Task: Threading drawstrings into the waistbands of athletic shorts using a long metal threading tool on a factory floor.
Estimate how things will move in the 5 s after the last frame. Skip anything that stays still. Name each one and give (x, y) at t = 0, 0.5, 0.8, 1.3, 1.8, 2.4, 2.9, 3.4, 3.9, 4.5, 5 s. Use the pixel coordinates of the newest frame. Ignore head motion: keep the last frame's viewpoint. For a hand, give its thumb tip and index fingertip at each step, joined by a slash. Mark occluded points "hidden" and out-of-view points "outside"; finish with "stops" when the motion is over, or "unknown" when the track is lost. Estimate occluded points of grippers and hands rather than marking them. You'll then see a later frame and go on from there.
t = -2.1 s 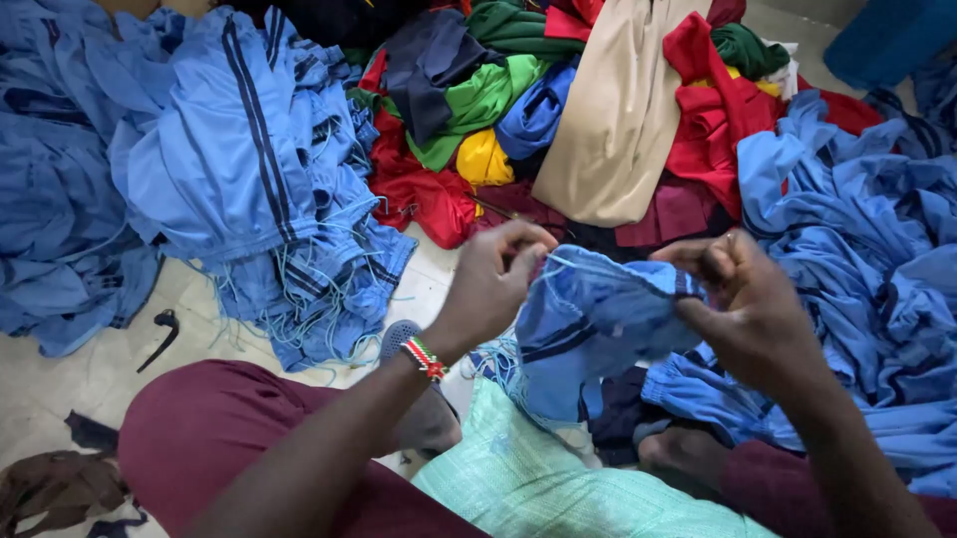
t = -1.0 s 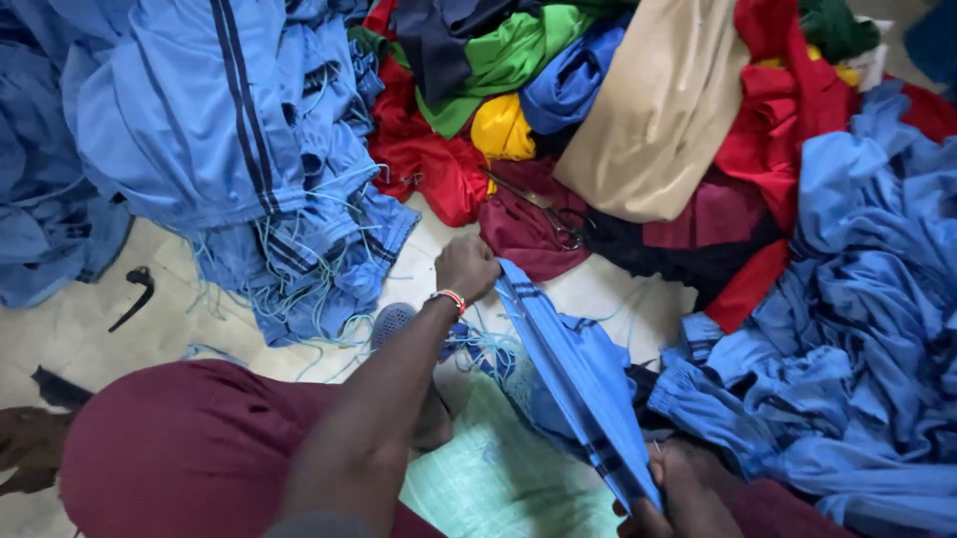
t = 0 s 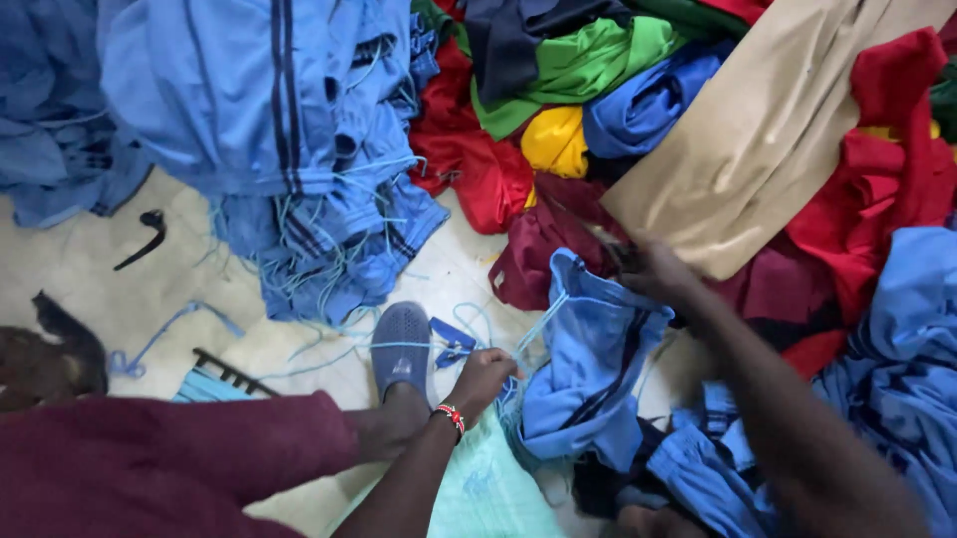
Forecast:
blue track pants with navy stripes: (591, 363) (591, 363) (591, 363) (591, 363) (591, 363) (610, 322) outside (243, 31) stops
metal scissors: (610, 242) (612, 478) (510, 469) (525, 246) (579, 220) stops
long metal threading tool: hidden hidden hidden hidden hidden hidden hidden (651, 520) outside outside outside
light blue drawstring cord: (511, 381) (494, 392) (494, 387) (487, 375) (541, 357) (515, 384) (540, 462) outside outside outside outside
left hand: (517, 370)/(519, 376) (473, 364)/(473, 383) (476, 373)/(484, 384) (501, 403)/(511, 410) (554, 355)/(556, 351) (620, 246)/(633, 215) outside outside/(677, 516) outside outside outside
right hand: (626, 282)/(620, 259) (643, 462)/(665, 482) (534, 458)/(567, 456) (564, 302)/(583, 264) (566, 387)/(558, 359) (562, 408)/(574, 415) (570, 386)/(595, 405) (701, 462)/(719, 502) outside outside outside

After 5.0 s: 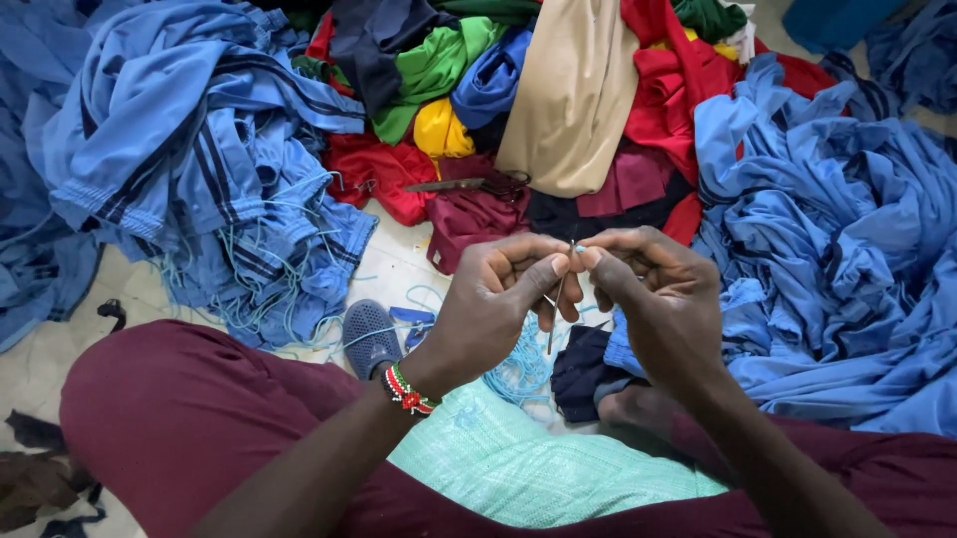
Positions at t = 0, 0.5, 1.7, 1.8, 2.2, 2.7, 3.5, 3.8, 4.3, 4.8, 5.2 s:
blue track pants with navy stripes: hidden hidden hidden hidden hidden hidden (802, 425) (819, 278) (945, 193) (734, 184) (558, 176)
long metal threading tool: (558, 299) (544, 310) (556, 247) (566, 247) (632, 260) (677, 290) hidden hidden hidden hidden hidden
light blue drawstring cord: (523, 362) (523, 367) (538, 348) (541, 352) (593, 344) (647, 357) (563, 341) (563, 333) (562, 354) (586, 350) (578, 374)
left hand: (560, 257)/(580, 253) (559, 265)/(581, 260) (572, 258)/(577, 228) (578, 254)/(585, 238) (633, 264)/(649, 256) (678, 299)/(695, 300) (812, 424)/(789, 412) (782, 231)/(764, 244) outside unknown
right hand: (595, 260)/(586, 246) (581, 270)/(578, 256) (744, 208)/(741, 202) (750, 209)/(743, 204) (643, 282)/(639, 286) (703, 298)/(694, 264) (585, 377)/(590, 390) (560, 378)/(581, 392) (573, 333)/(597, 342) (810, 221)/(842, 248) (559, 273)/(601, 244)

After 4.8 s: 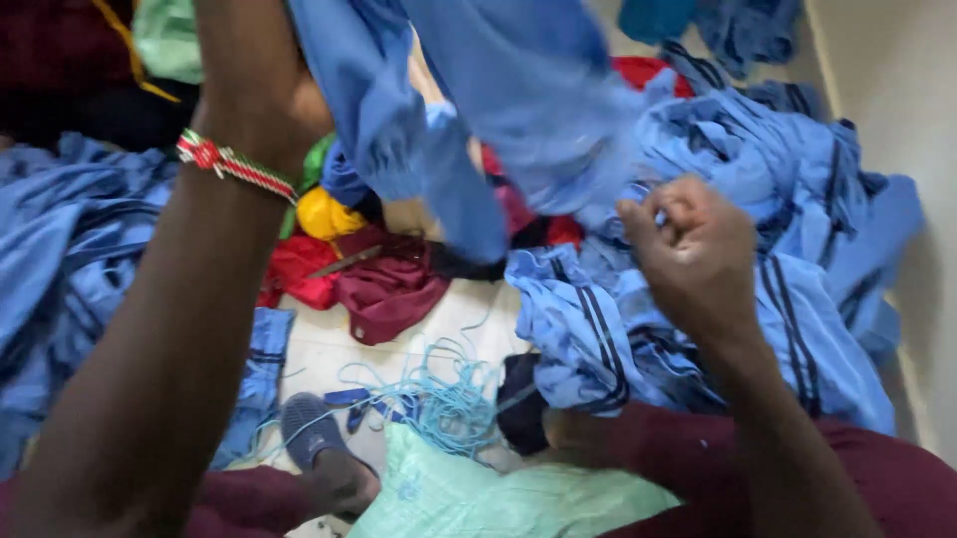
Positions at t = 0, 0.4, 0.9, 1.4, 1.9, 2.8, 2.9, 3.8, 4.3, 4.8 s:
blue track pants with navy stripes: (524, 211) (352, 251) (356, 393) (344, 408) (338, 442) (335, 420) (338, 428) (308, 464) (333, 469) (327, 488)
long metal threading tool: hidden hidden (379, 229) (373, 227) (365, 234) (402, 206) (408, 208) (367, 356) hidden hidden
light blue drawstring cord: (446, 400) (409, 447) (324, 505) (328, 497) hidden hidden hidden hidden hidden hidden
right hand: (612, 223)/(647, 240) (373, 346)/(415, 302) (369, 306)/(411, 294) (392, 325)/(425, 300) (375, 336)/(397, 299) (453, 318)/(443, 278) (454, 317)/(444, 281) (400, 344)/(460, 378) (382, 366)/(421, 384) (347, 404)/(333, 360)

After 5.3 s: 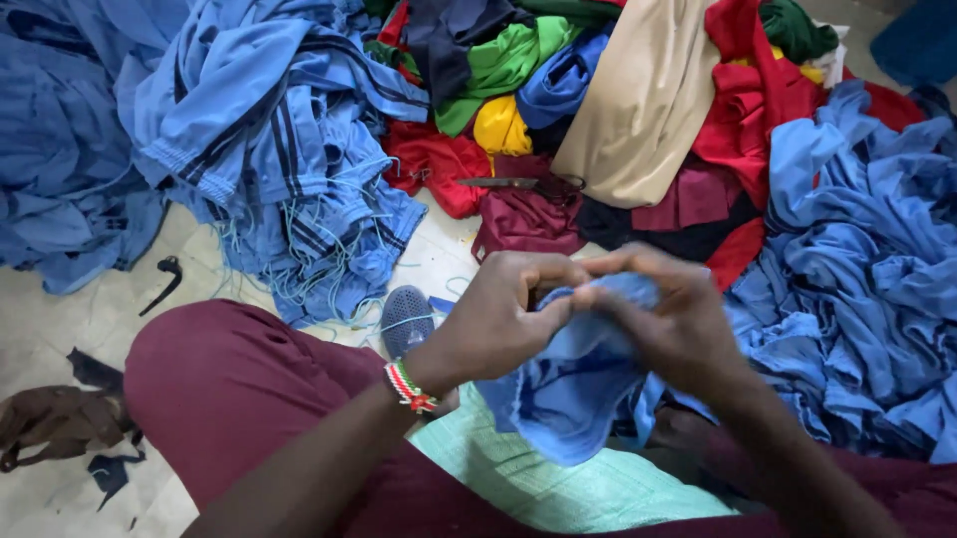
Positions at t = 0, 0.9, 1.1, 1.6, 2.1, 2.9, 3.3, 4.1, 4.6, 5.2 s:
blue track pants with navy stripes: (576, 374) (595, 345) (591, 351) (591, 318) (584, 354) (590, 333) (601, 352) (606, 325) (573, 352) (587, 332)
left hand: (566, 314)/(590, 297) (573, 302)/(583, 298) (586, 290)/(586, 299) (550, 248)/(551, 263) (580, 282)/(599, 265) (523, 297)/(570, 263) (581, 317)/(585, 319) (577, 269)/(554, 326) (569, 303)/(576, 308) (527, 297)/(567, 265)
right hand: (585, 305)/(582, 278) (611, 262)/(622, 276) (623, 248)/(606, 286) (670, 262)/(666, 250) (581, 288)/(592, 265) (635, 285)/(647, 275) (616, 279)/(636, 311) (655, 286)/(690, 283) (600, 308)/(606, 295) (627, 267)/(628, 262)

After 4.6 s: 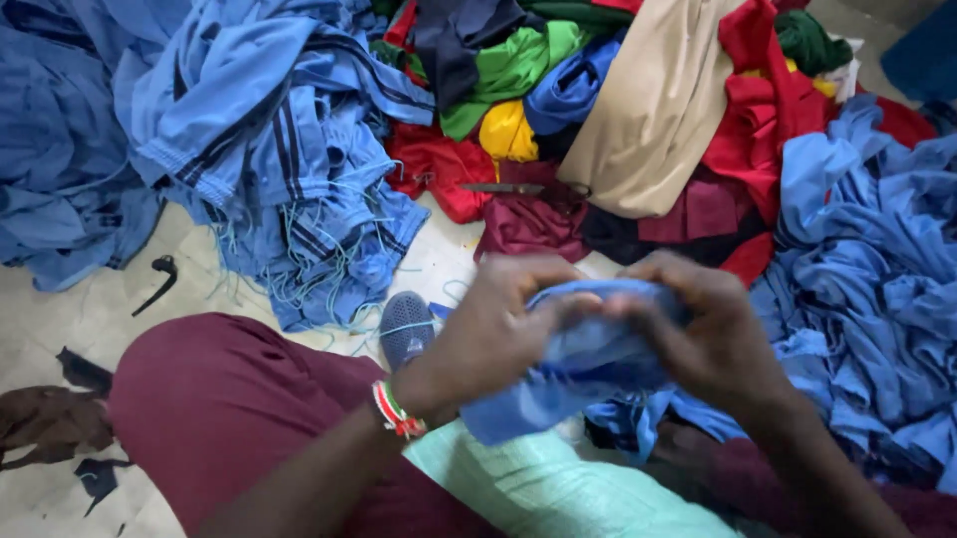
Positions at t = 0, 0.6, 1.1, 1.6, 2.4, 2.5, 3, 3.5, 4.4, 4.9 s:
blue track pants with navy stripes: (586, 359) (599, 338) (607, 349) (606, 345) (608, 340) (600, 365) (629, 365) (625, 352) (592, 341) (596, 340)
left hand: (585, 309)/(591, 314) (540, 300)/(582, 269) (596, 311)/(598, 307) (552, 313)/(585, 296) (583, 314)/(588, 318) (578, 322)/(589, 326) (634, 335)/(617, 362) (617, 316)/(572, 369) (570, 302)/(573, 285) (545, 294)/(579, 264)
right hand: (615, 314)/(621, 301) (643, 274)/(644, 268) (637, 290)/(638, 267) (646, 297)/(659, 293) (617, 279)/(637, 292) (609, 283)/(623, 313) (683, 298)/(692, 328) (666, 302)/(694, 300) (588, 305)/(597, 306) (612, 288)/(617, 280)

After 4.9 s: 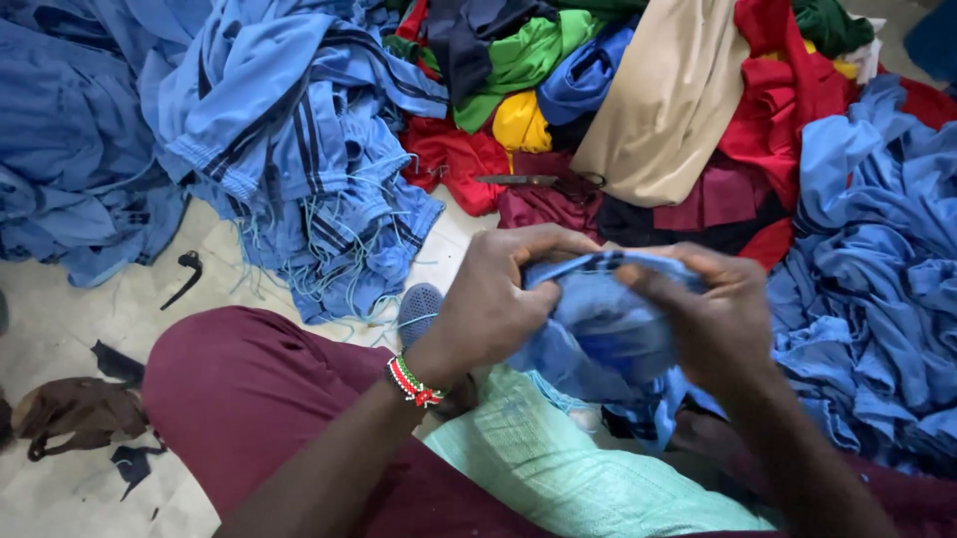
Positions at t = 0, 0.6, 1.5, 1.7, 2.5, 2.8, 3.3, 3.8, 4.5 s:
blue track pants with navy stripes: (606, 332) (614, 338) (612, 341) (606, 347) (604, 348) (609, 344) (606, 346) (580, 330) (584, 345)
left hand: (554, 286)/(588, 256) (583, 282)/(589, 281) (576, 293)/(575, 302) (581, 303)/(581, 307) (588, 308)/(600, 292) (566, 325)/(588, 249) (552, 314)/(602, 286) (575, 269)/(565, 234) (610, 266)/(612, 272)
right hand: (622, 280)/(627, 272) (646, 285)/(640, 274) (637, 301)/(631, 298) (629, 304)/(635, 321) (622, 284)/(625, 279) (595, 306)/(608, 296) (633, 278)/(644, 286) (610, 273)/(612, 291) (639, 261)/(601, 255)

